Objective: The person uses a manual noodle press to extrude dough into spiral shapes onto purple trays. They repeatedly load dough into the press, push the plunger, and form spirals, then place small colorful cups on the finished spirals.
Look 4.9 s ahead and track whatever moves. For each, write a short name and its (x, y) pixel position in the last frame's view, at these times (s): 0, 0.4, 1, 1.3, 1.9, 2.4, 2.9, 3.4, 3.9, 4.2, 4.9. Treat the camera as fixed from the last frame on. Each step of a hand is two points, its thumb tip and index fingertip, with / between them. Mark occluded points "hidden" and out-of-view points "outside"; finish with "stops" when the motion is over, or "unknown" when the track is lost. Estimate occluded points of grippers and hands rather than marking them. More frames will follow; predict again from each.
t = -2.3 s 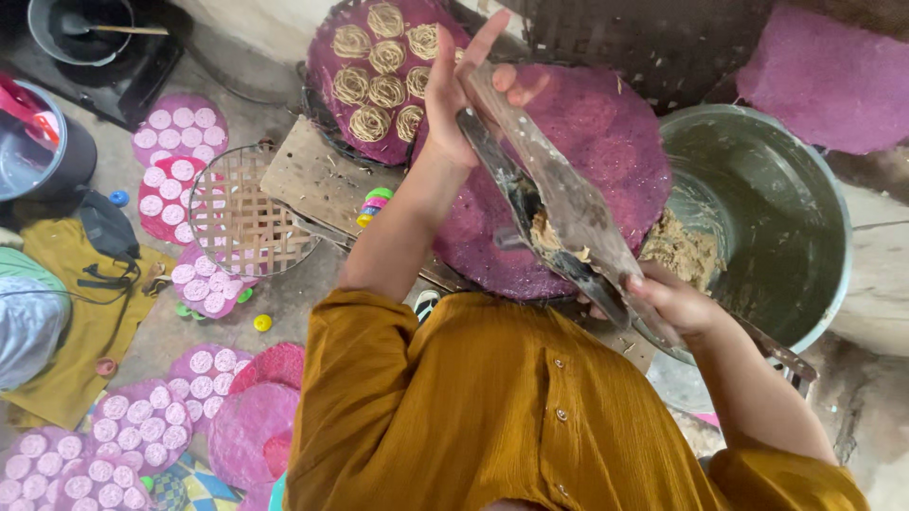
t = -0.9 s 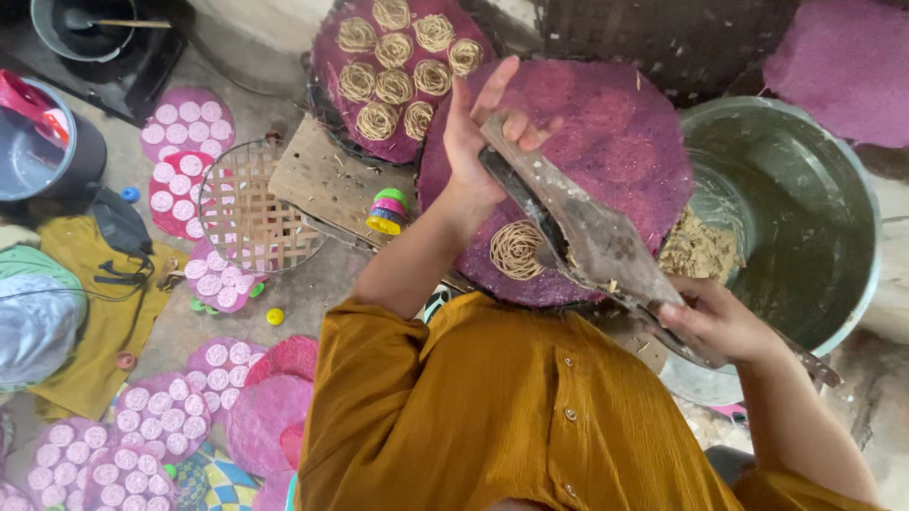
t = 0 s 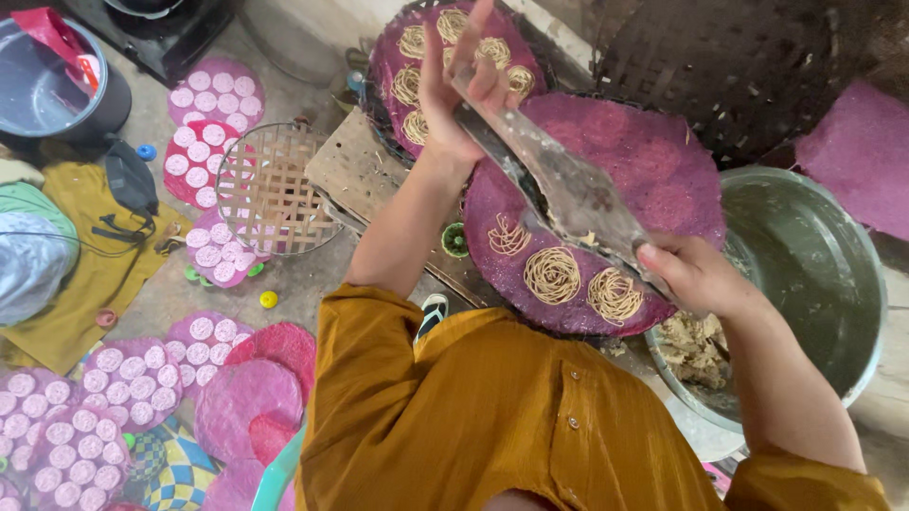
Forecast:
black noodle press barrel with handles: (534, 196) (523, 208) (503, 219) (544, 193) (581, 200) (580, 194) (591, 188) (556, 211) (636, 257) (766, 289) (763, 385)
wooden press handle with white plunger: (579, 199) (571, 214) (551, 229) (589, 205) (617, 207) (627, 201) (630, 186) (597, 217) (682, 250) (801, 292) (885, 415)
left hand: (417, 31)/outside (395, 44)/(470, 4) (391, 74)/(460, 40) (443, 18)/outside (507, 24)/(571, 7) outside outside (488, 32)/(547, 48) (594, 50)/(668, 51) (712, 322)/(737, 286) (757, 370)/(749, 354)
right hand: (635, 252)/(625, 261) (632, 266)/(623, 262) (603, 281)/(596, 275) (657, 263)/(628, 251) (674, 256)/(660, 271) (683, 261)/(676, 255) (685, 251)/(687, 243) (645, 273)/(637, 275) (722, 329)/(703, 323) (781, 388)/(741, 372) (839, 405)/(888, 392)

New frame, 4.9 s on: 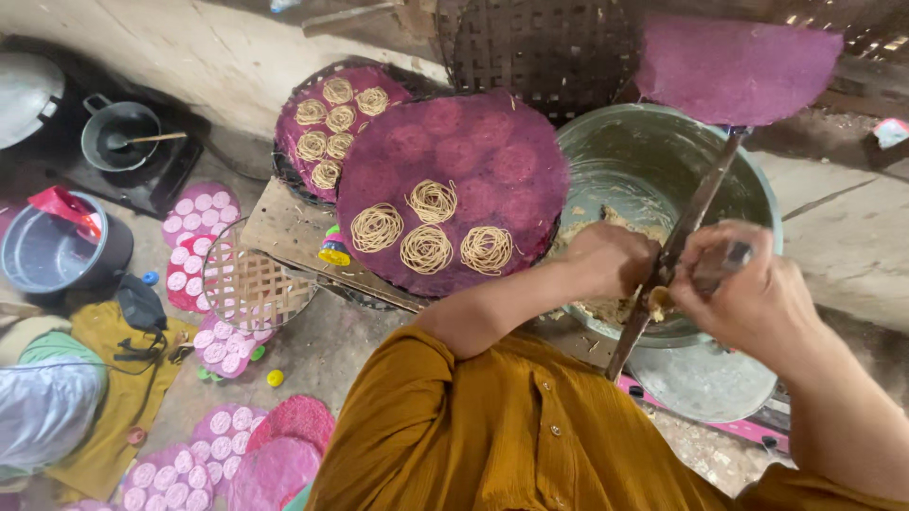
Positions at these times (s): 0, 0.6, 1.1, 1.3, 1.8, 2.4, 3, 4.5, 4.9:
black noodle press barrel with handles: (659, 291) (613, 240) (519, 205) (520, 209) (540, 216) (555, 221) (436, 204) (576, 214) (577, 214)
wooden press handle with white plunger: (717, 265) (801, 231) (652, 196) (651, 199) (657, 211) (671, 218) (556, 252) (618, 255) (614, 255)
long wooden-handled dough spatula: (700, 310) (700, 310) (661, 289) (693, 292) (697, 313) (637, 303) (695, 293) (808, 180) (808, 176)
left hand: (648, 278)/(639, 267) (602, 252)/(602, 234) (584, 191)/(582, 153) (581, 196)/(580, 158) (598, 204)/(597, 167) (612, 220)/(613, 180) (511, 206)/(502, 160) (565, 210)/(568, 193) (571, 205)/(567, 192)
right hand: (679, 272)/(712, 245) (885, 255)/(878, 244) (669, 300)/(675, 297) (708, 305)/(704, 300) (645, 322)/(648, 319) (610, 311)/(606, 304) (686, 313)/(673, 296) (789, 185)/(798, 157) (762, 176)/(767, 157)

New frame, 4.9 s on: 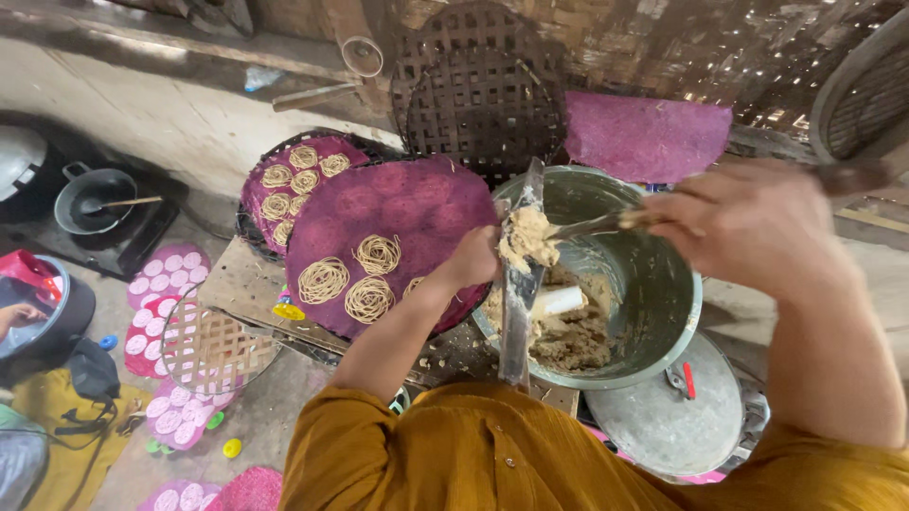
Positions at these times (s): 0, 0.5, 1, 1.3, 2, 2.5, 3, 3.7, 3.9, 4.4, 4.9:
black noodle press barrel with handles: (520, 264) (517, 263) (511, 260) (518, 268) (491, 247) (523, 261) (513, 258) (541, 273) (527, 261) (542, 270) (540, 240)
wooden press handle with white plunger: (557, 302) (553, 295) (546, 294) (550, 297) (541, 297) (555, 292) (547, 295) (563, 305) (555, 295) (563, 303) (578, 268)
long wooden-handled dough spatula: (639, 219) (647, 225) (640, 226) (646, 220) (620, 236) (650, 233) (643, 219) (686, 213) (631, 227) (612, 231) (646, 215)
left hand: (513, 256)/(510, 244) (513, 256)/(507, 242) (508, 250)/(505, 237) (510, 259)/(508, 242) (508, 238)/(515, 223) (511, 248)/(512, 240) (510, 247)/(508, 236) (508, 264)/(512, 251) (514, 254)/(511, 242) (511, 267)/(516, 251) (534, 241)/(531, 222)
right hand: (645, 224)/(647, 207) (673, 227)/(677, 208) (646, 224)/(653, 207) (662, 220)/(664, 207) (624, 246)/(638, 225) (663, 248)/(671, 224) (655, 233)/(661, 209) (600, 245)/(595, 232) (637, 238)/(647, 221) (615, 244)/(618, 227) (655, 237)/(662, 219)

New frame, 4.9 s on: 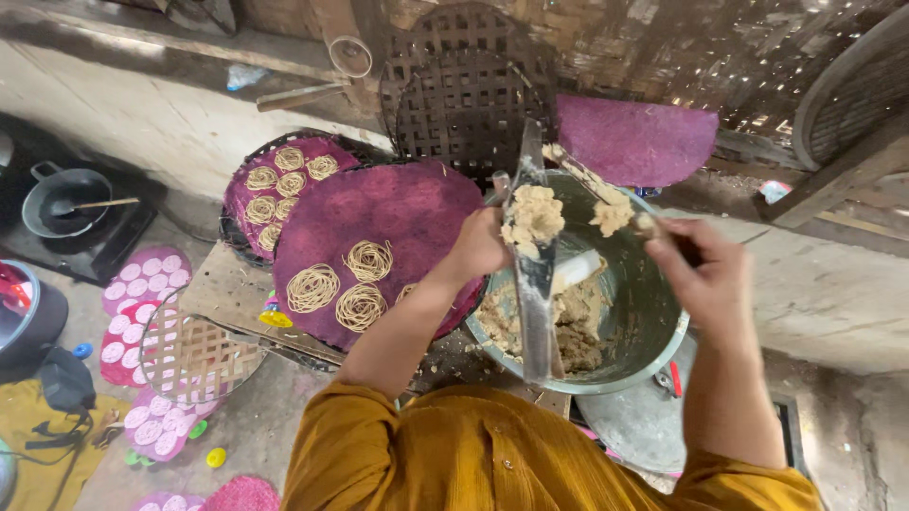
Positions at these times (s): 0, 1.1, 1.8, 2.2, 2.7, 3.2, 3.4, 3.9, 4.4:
black noodle press barrel with handles: (533, 244) (552, 248) (483, 209) (433, 191) (429, 179) (510, 259) (478, 238) (320, 173) (399, 237)
wooden press handle with white plunger: (571, 273) (587, 275) (543, 265) (529, 295) (546, 217) (582, 218) (550, 203) (449, 257) (499, 216)
long wooden-handled dough spatula: (642, 221) (626, 256) (667, 265) (597, 276) (612, 306) (584, 320) (593, 332) (603, 375) (603, 375)
left hand: (527, 245)/(524, 226) (542, 244)/(535, 220) (503, 226)/(510, 198) (465, 231)/(480, 203) (480, 200)/(474, 161) (496, 201)/(528, 191) (447, 178)/(492, 174) (368, 208)/(370, 179) (414, 254)/(419, 213)
right hand: (649, 243)/(656, 225) (630, 270)/(645, 260) (664, 288)/(673, 275) (596, 287)/(604, 270) (620, 329)/(624, 320) (582, 338)/(584, 332) (593, 349)/(599, 341) (563, 300)/(489, 292) (486, 277)/(523, 204)

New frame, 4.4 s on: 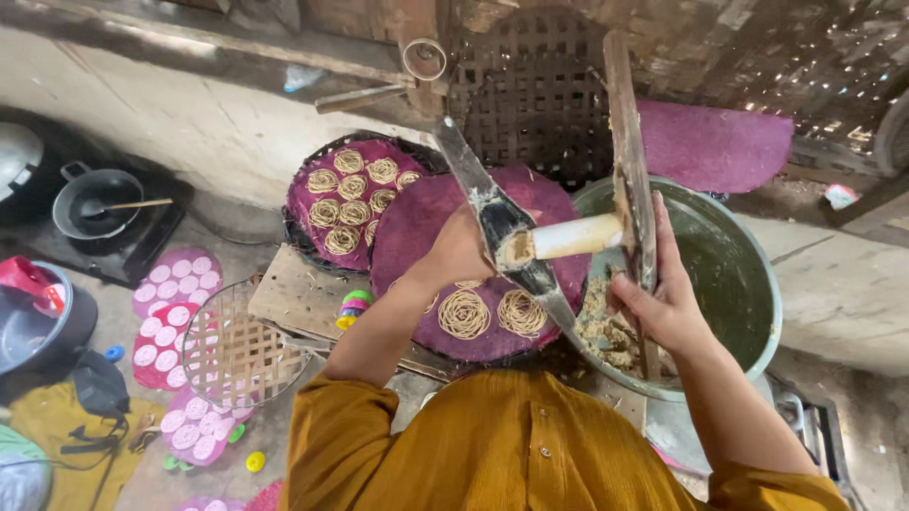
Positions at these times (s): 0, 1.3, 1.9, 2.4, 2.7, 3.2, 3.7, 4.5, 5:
black noodle press barrel with handles: (511, 244) (575, 260) (570, 251) (556, 245) (537, 243) (551, 247) (578, 239) (592, 240) (579, 262)
wooden press handle with white plunger: (628, 224) (652, 210) (613, 232) (602, 232) (580, 230) (597, 245) (623, 234) (640, 243) (620, 262)
left hand: (526, 261)/(533, 220) (525, 167)/(555, 58) (455, 124)/(486, 131) (444, 120)/(472, 133) (422, 114)/(452, 129) (466, 123)/(508, 117) (491, 103)/(542, 87) (496, 110)/(548, 90) (491, 130)/(541, 116)
right hand: (618, 285)/(650, 212) (732, 287)/(618, 296) (676, 290)/(648, 290) (674, 301)/(646, 300) (653, 300)/(623, 291) (652, 310)/(634, 297) (684, 300)/(658, 301) (696, 310)/(681, 295) (674, 331)/(656, 326)

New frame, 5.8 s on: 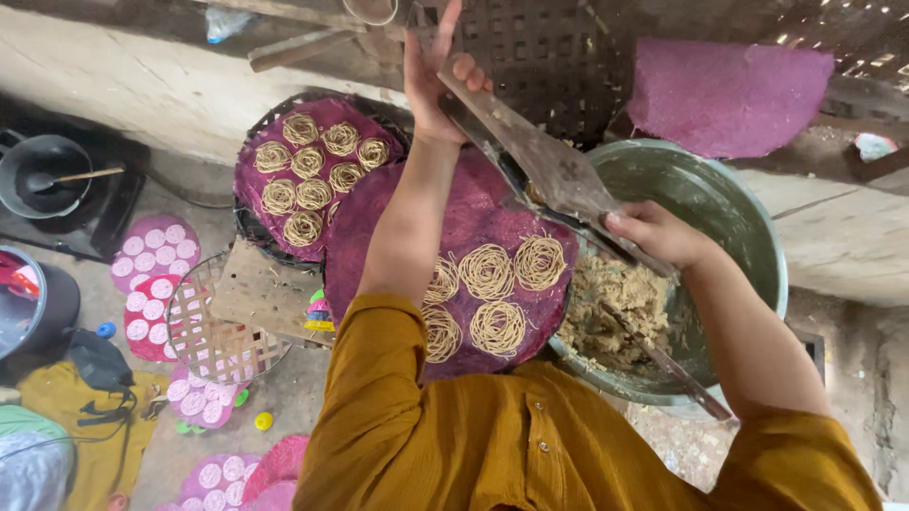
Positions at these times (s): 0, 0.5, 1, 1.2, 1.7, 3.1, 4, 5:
black noodle press barrel with handles: (533, 192) (519, 192) (499, 173) (503, 211) (537, 189) (442, 204) (640, 208) (644, 309)
wooden press handle with white plunger: (562, 176) (555, 181) (541, 167) (539, 201) (576, 177) (469, 184) (667, 191) (671, 290)
left hand: (405, 37)/(456, 6) (375, 31)/outside (351, 31)/outside (362, 73)/(414, 39) (392, 40)/(444, 30) (258, 90)/(306, 42) (437, 181)/(453, 177) (627, 327)/(639, 283)
right hand: (612, 224)/(604, 238) (609, 230)/(605, 239) (592, 218)/(590, 213) (592, 246)/(588, 239) (641, 221)/(612, 217) (533, 216)/(539, 204) (699, 263)/(665, 266) (663, 370)/(649, 364)

